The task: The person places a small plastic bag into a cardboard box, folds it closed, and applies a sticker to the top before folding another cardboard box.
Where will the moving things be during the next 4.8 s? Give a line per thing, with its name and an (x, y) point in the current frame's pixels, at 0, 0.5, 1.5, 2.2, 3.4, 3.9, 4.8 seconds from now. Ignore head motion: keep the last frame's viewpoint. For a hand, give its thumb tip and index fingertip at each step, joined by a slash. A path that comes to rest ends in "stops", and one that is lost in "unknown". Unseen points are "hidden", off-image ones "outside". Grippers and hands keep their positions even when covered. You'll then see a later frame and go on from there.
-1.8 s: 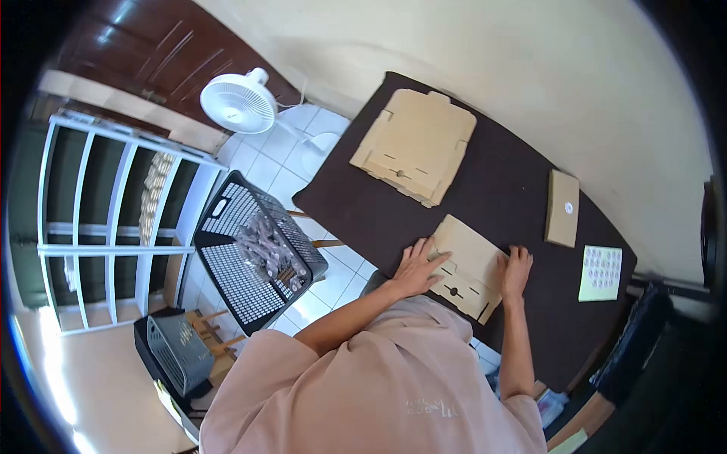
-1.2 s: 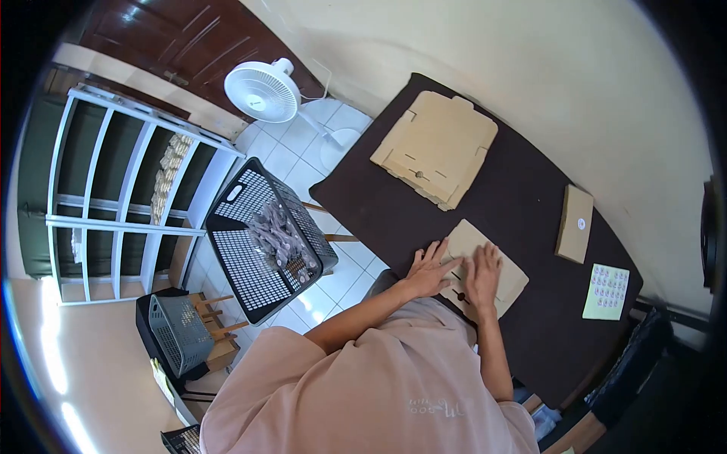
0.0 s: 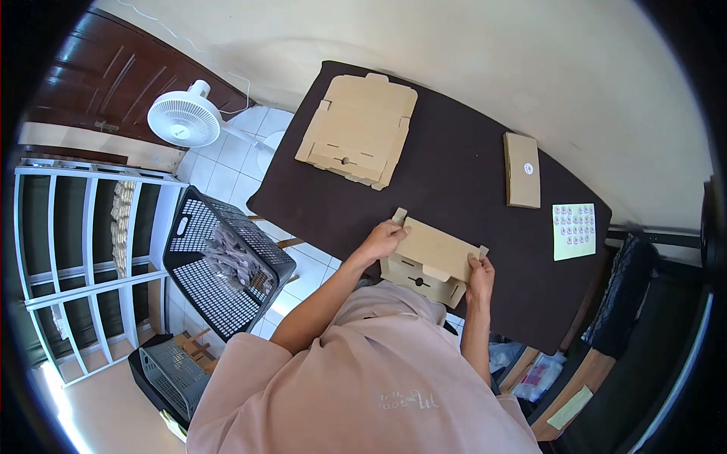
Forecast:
folding cardboard mailer box: (433, 259) (426, 247) (436, 230) stops
left hand: (408, 228)/(405, 239) (402, 221)/(398, 225) (322, 249)/(323, 253) (341, 242)/(351, 230) (396, 249)/(395, 248) (401, 256)/(391, 257) (404, 264)/(399, 258)
right hand: (471, 255)/(469, 252) (464, 233)/(479, 222) (452, 241)/(460, 225) (447, 288)/(446, 276) (446, 281)/(450, 277) (436, 285)/(448, 283) (482, 235)/(493, 232)

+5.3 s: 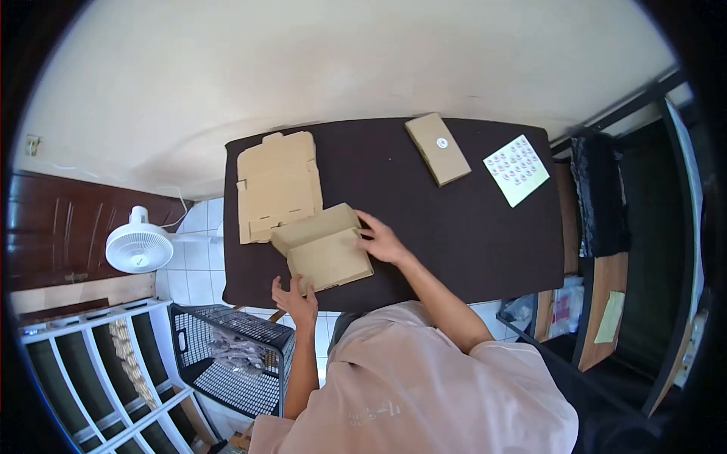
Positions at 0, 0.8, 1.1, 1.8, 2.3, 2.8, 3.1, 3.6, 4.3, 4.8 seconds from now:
small clear plastic bag: hidden hidden hidden hidden (263, 361) (213, 419) outside outside outside outside
small clear plastic bag: hidden hidden hidden hidden hidden hidden (184, 438) (161, 436) (162, 443) (166, 427)
left hand: (307, 284)/(298, 277) (342, 285)/(332, 270) (255, 341)/(256, 339) (264, 452)/(263, 450) outside (228, 440)/(221, 437) (186, 438)/(180, 429) (161, 440)/(162, 436) (157, 443)/(161, 439) (163, 427)/(165, 424)
right hand: (354, 240)/(356, 211) (387, 255)/(394, 262) (381, 310)/(393, 312) (273, 364)/(272, 363) (281, 359)/(283, 348) (233, 399)/(230, 396) (185, 439)/(180, 438) (170, 441)/(163, 434) (172, 441)/(172, 437) (179, 432)/(171, 425)

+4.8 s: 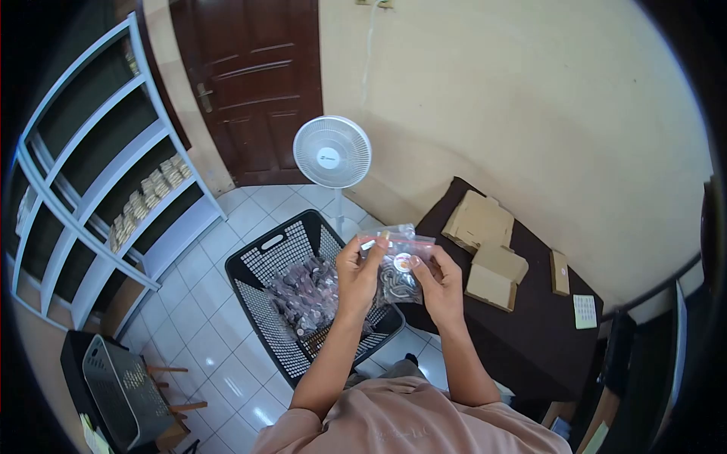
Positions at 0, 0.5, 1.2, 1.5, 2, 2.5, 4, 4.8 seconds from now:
small clear plastic bag: (402, 272) (492, 283) (533, 275) stops
small clear plastic bag: (383, 244) (417, 270) (499, 252) (511, 263) (504, 302) (500, 325) (493, 285) (483, 285)
left hand: (383, 239)/(385, 240) (411, 252)/(414, 255) (503, 239)/(502, 240) (515, 245)/(515, 246) (504, 287)/(505, 292) (496, 313)/(497, 320) (471, 298)/(467, 298) (476, 262)/(466, 255)
right hand: (410, 260)/(411, 246) (502, 288)/(502, 286) (518, 256)/(513, 252) (516, 262)/(511, 258) (517, 296)/(513, 294) (519, 315)/(515, 319) (506, 289)/(509, 285) (515, 277)/(517, 279)

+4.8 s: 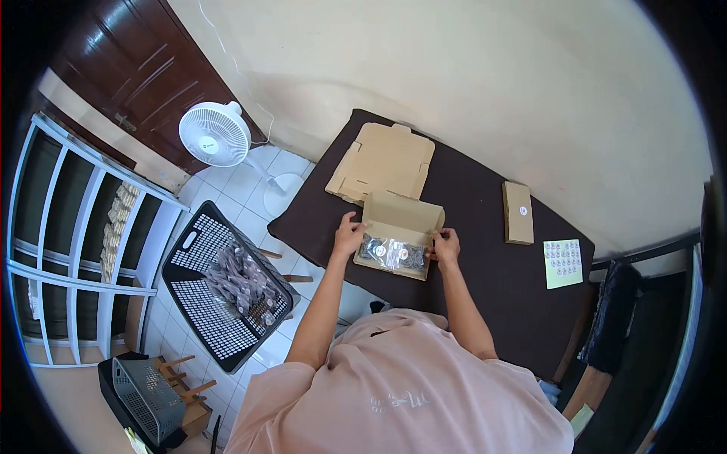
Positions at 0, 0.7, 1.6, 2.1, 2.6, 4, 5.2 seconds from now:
folding cardboard mailer box: (399, 234) (399, 241) (394, 254) (389, 255) (390, 255) (382, 252) (335, 236)
left hand: (364, 222)/(355, 213) (365, 221)/(360, 220) (358, 251)/(357, 243) (360, 267)/(362, 246) (358, 265)/(362, 244) (363, 259)/(351, 252) (344, 263)/(306, 227)
right hand: (433, 232)/(439, 232) (434, 231)/(436, 238) (426, 271)/(428, 249) (398, 277)/(399, 263) (398, 275)/(398, 264) (394, 268)/(399, 248) (356, 258)/(372, 229)

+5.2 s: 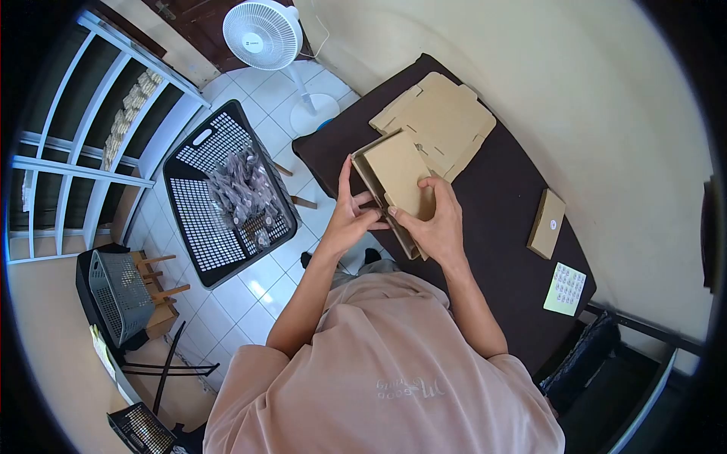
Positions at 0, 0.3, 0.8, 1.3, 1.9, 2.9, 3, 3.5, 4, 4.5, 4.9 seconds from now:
folding cardboard mailer box: (401, 187) (403, 187) (403, 190) (403, 194) (409, 193) (401, 191) (388, 192) (345, 181) (337, 185) (342, 178) (372, 197)
left hand: (378, 212)/(346, 158) (382, 211)/(349, 158) (385, 215)/(346, 161) (391, 217)/(351, 164) (392, 219)/(355, 167) (385, 198)/(368, 158) (376, 190)/(363, 148) unknown
right hand: (395, 212)/(423, 187) (399, 212)/(427, 186) (401, 213)/(429, 189) (397, 220)/(426, 191) (402, 220)/(431, 190) (374, 219)/(425, 171) (361, 215)/(407, 170) (319, 199)/(362, 153) (301, 206)/(354, 157) (301, 202)/(354, 153) (366, 198)/(402, 181)

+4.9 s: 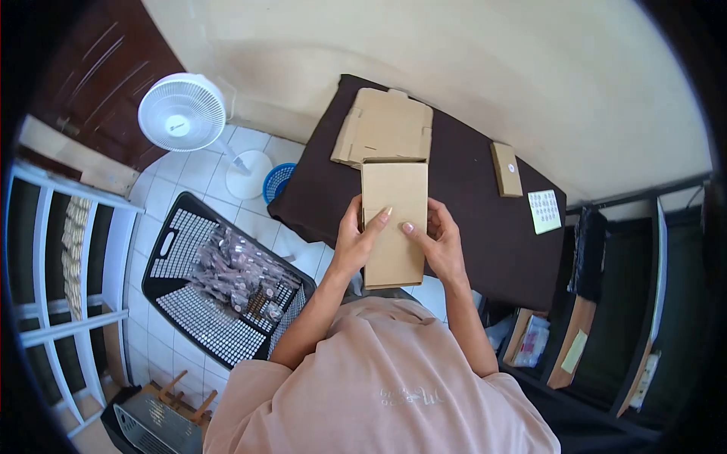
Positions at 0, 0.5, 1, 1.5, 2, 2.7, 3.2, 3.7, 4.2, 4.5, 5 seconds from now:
folding cardboard mailer box: (394, 222) (445, 271) (460, 176) (464, 156) (468, 150) stops
round white sticker: hidden hidden hidden hidden hidden hidden hidden (514, 166) (480, 148) stops
left hand: (388, 213)/(381, 197) (461, 247)/(453, 237) (472, 161)/(465, 164) (478, 171)/(472, 148) (490, 171)/(483, 151) (497, 205)/(493, 193) (490, 210)/(484, 200) (486, 215)/(479, 204) (486, 219)/(480, 208) stops
right hand: (405, 225)/(420, 198) (472, 232)/(469, 223) (522, 195)/(525, 194) (509, 192)/(517, 181) (505, 182)/(510, 171) (543, 222)/(544, 224) (543, 219)/(540, 223) (517, 169)/(518, 169) (481, 148)/(486, 144) stops

